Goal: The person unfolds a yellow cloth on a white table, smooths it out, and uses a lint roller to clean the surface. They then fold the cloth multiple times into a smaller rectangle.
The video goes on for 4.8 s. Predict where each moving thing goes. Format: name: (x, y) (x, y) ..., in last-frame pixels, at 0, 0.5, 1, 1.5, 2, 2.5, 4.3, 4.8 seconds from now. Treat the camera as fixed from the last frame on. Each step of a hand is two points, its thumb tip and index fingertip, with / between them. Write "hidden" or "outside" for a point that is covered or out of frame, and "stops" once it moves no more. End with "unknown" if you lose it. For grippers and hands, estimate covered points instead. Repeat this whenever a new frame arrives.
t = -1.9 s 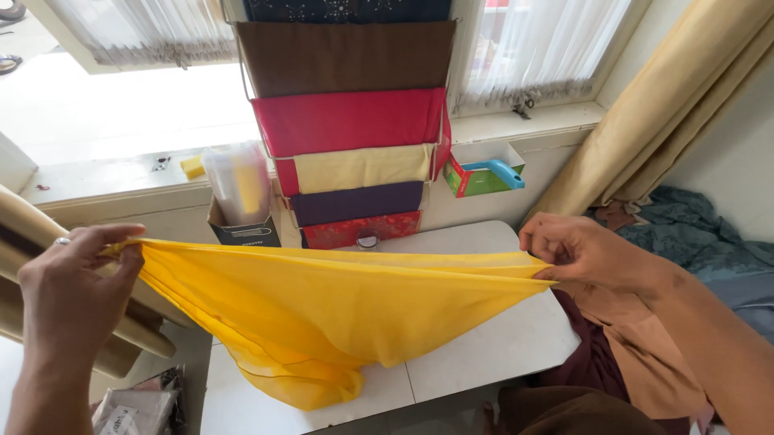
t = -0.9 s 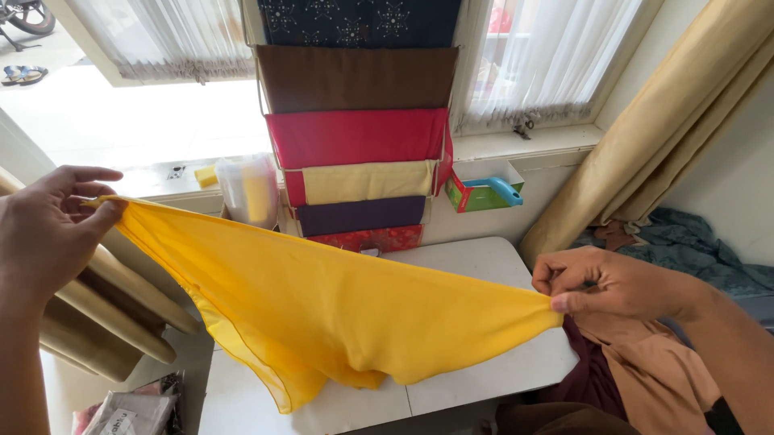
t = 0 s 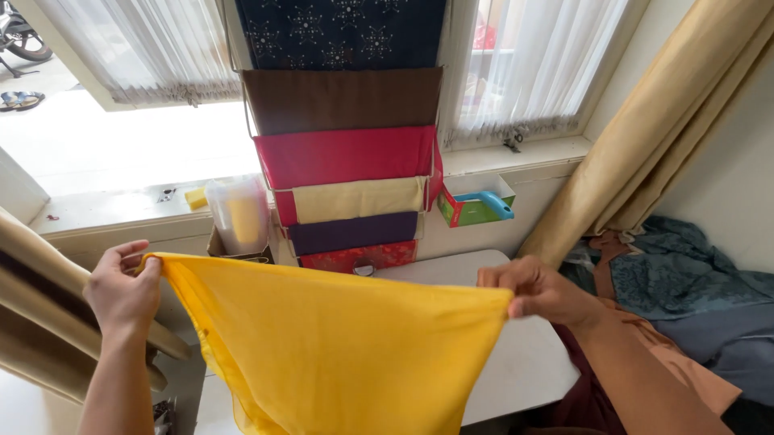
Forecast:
yellow cloth: (345, 350) (346, 361) (332, 371) (328, 379) (326, 379) (341, 353) (360, 258) (352, 221)
left hand: (151, 257)/(147, 247) (215, 310)/(216, 299) (197, 313)/(196, 302) (207, 307)/(204, 295) (205, 305)/(203, 292) (162, 307)/(176, 298) (144, 195)/(143, 185) (85, 163)/(83, 152)
right hand: (508, 311)/(508, 319) (452, 315)/(465, 340) (447, 376)/(434, 371) (455, 417)/(444, 422) (443, 413)/(445, 422) (459, 325)/(465, 313) (550, 147)/(555, 133) unknown

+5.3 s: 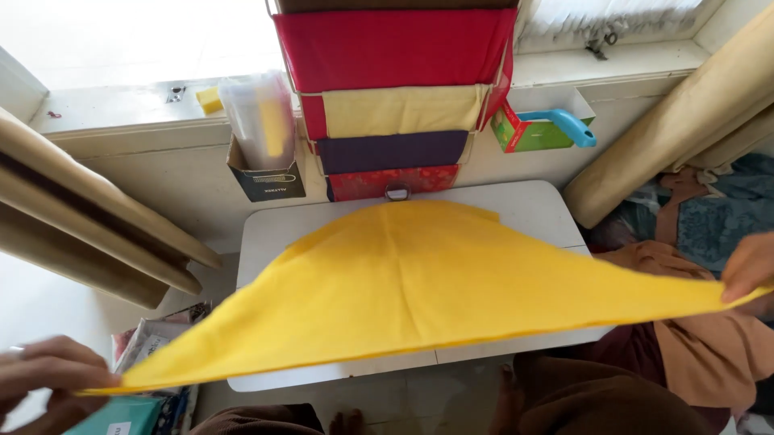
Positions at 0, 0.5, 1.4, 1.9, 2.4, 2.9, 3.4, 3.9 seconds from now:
yellow cloth: (409, 290) (408, 298) (398, 264) (400, 268) (402, 271) (409, 287) (397, 250) (413, 277)
left hand: (103, 393)/(121, 375) (263, 286)/(264, 286) (283, 219)/(264, 195) (294, 357)/(299, 322) (278, 313)/(284, 310) (223, 281)/(230, 272) (211, 238)/(210, 235) (275, 345)/(278, 343)
right hand: (741, 321)/(698, 304) (558, 265)/(555, 265) (499, 207)/(501, 189) (511, 345)/(507, 314) (527, 292)/(520, 289) (589, 237)/(577, 236) (589, 188)/(583, 180) (553, 312)/(548, 312)

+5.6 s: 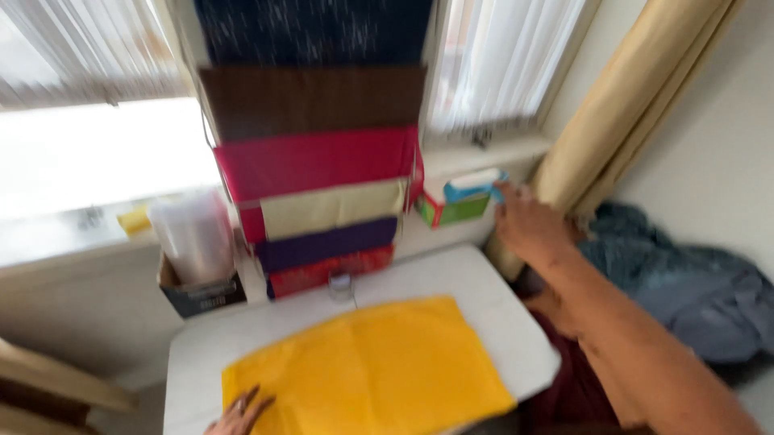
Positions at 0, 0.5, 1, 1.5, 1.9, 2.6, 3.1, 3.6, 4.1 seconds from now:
blue lint roller: (476, 187) (468, 350) (456, 333) (445, 303) (496, 358) (506, 377) (452, 406) outside (304, 418)
left hand: outside/(275, 397) outside/(262, 394) outside/(249, 392) outside/(254, 394) outside/(256, 395) outside outside (204, 413)/(230, 395) (236, 424)/(254, 408)
right hand: (498, 211)/(499, 188) (493, 363)/(477, 337) (474, 334)/(462, 312) (461, 326)/(453, 299) (512, 354)/(509, 346) (536, 363)/(503, 367) (483, 392)/(454, 393) outside (335, 405)/(317, 402)

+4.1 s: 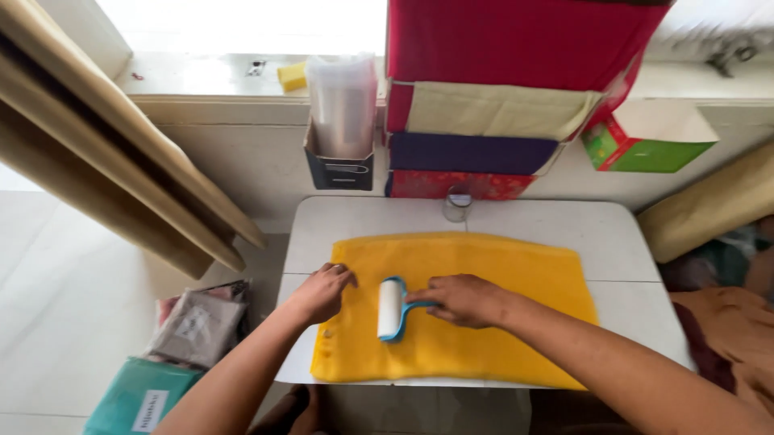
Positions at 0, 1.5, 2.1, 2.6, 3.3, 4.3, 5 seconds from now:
blue lint roller: (397, 308) (347, 290) (453, 274) (362, 254) (409, 255) (578, 306) (557, 266)
left hand: (337, 289)/(353, 281) (308, 291)/(327, 255) (333, 318)/(342, 275) (334, 303)/(334, 274) (345, 322)/(350, 268) (337, 326)/(355, 258) (350, 295)/(349, 250)
right hand: (428, 309)/(412, 300) (371, 301)/(360, 292) (471, 273)/(458, 269) (381, 260)/(367, 248) (434, 254)/(414, 249) (606, 292)/(603, 303) (590, 262)/(584, 253)

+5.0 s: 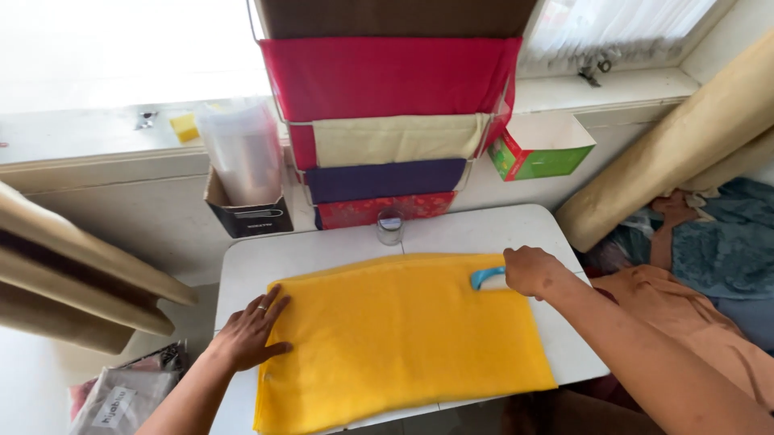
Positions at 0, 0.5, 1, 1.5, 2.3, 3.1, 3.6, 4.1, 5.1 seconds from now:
blue lint roller: (491, 278) (451, 301) (309, 304) (304, 296) (520, 290) (506, 272) (528, 373) (497, 279) (478, 333)
left hand: (291, 345)/(286, 296) (269, 319)/(264, 282) (254, 327)/(264, 295) (285, 371)/(303, 348) (281, 388)/(285, 309) (276, 386)/(282, 308) (275, 389)/(281, 311) (290, 390)/(291, 316) (282, 398)/(292, 321)
right hand: (518, 270)/(512, 261) (472, 291)/(457, 287) (336, 303)/(325, 300) (332, 296)/(321, 293) (549, 297)/(534, 288) (515, 279)/(518, 259) (528, 358)/(548, 358) (506, 290)/(509, 271) (487, 333)/(489, 321)

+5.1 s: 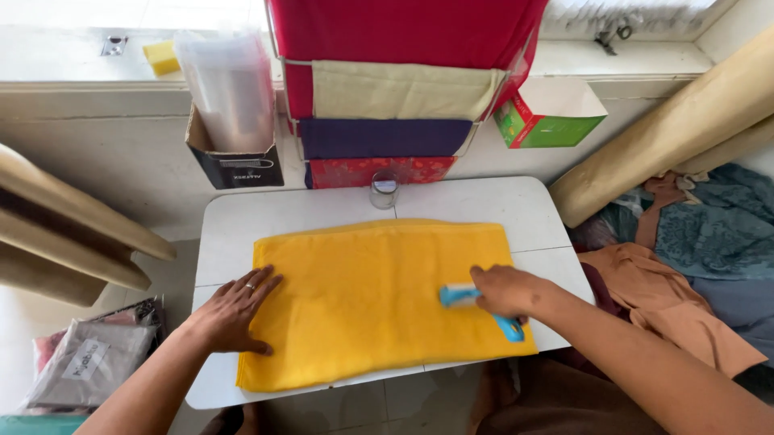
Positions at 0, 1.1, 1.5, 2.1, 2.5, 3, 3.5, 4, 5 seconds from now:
blue lint roller: (469, 298) (430, 287) (431, 352) (389, 238) (406, 360) (369, 241) (346, 342) (327, 251) (318, 288)
left hand: (268, 354)/(279, 278) (266, 351)/(275, 281) (264, 354)/(275, 278) (260, 354)/(272, 282) (260, 356)/(272, 282) (257, 357)/(270, 283) (260, 355)/(271, 281) (261, 342)/(268, 283) (254, 342)/(254, 279)
right hand: (478, 299)/(480, 287) (438, 289)/(438, 273) (440, 341)/(444, 340) (391, 252)/(395, 227) (406, 344)/(415, 342) (371, 251)/(379, 244) (350, 336)/(357, 327) (326, 263)/(331, 248) (334, 288)/(336, 277)

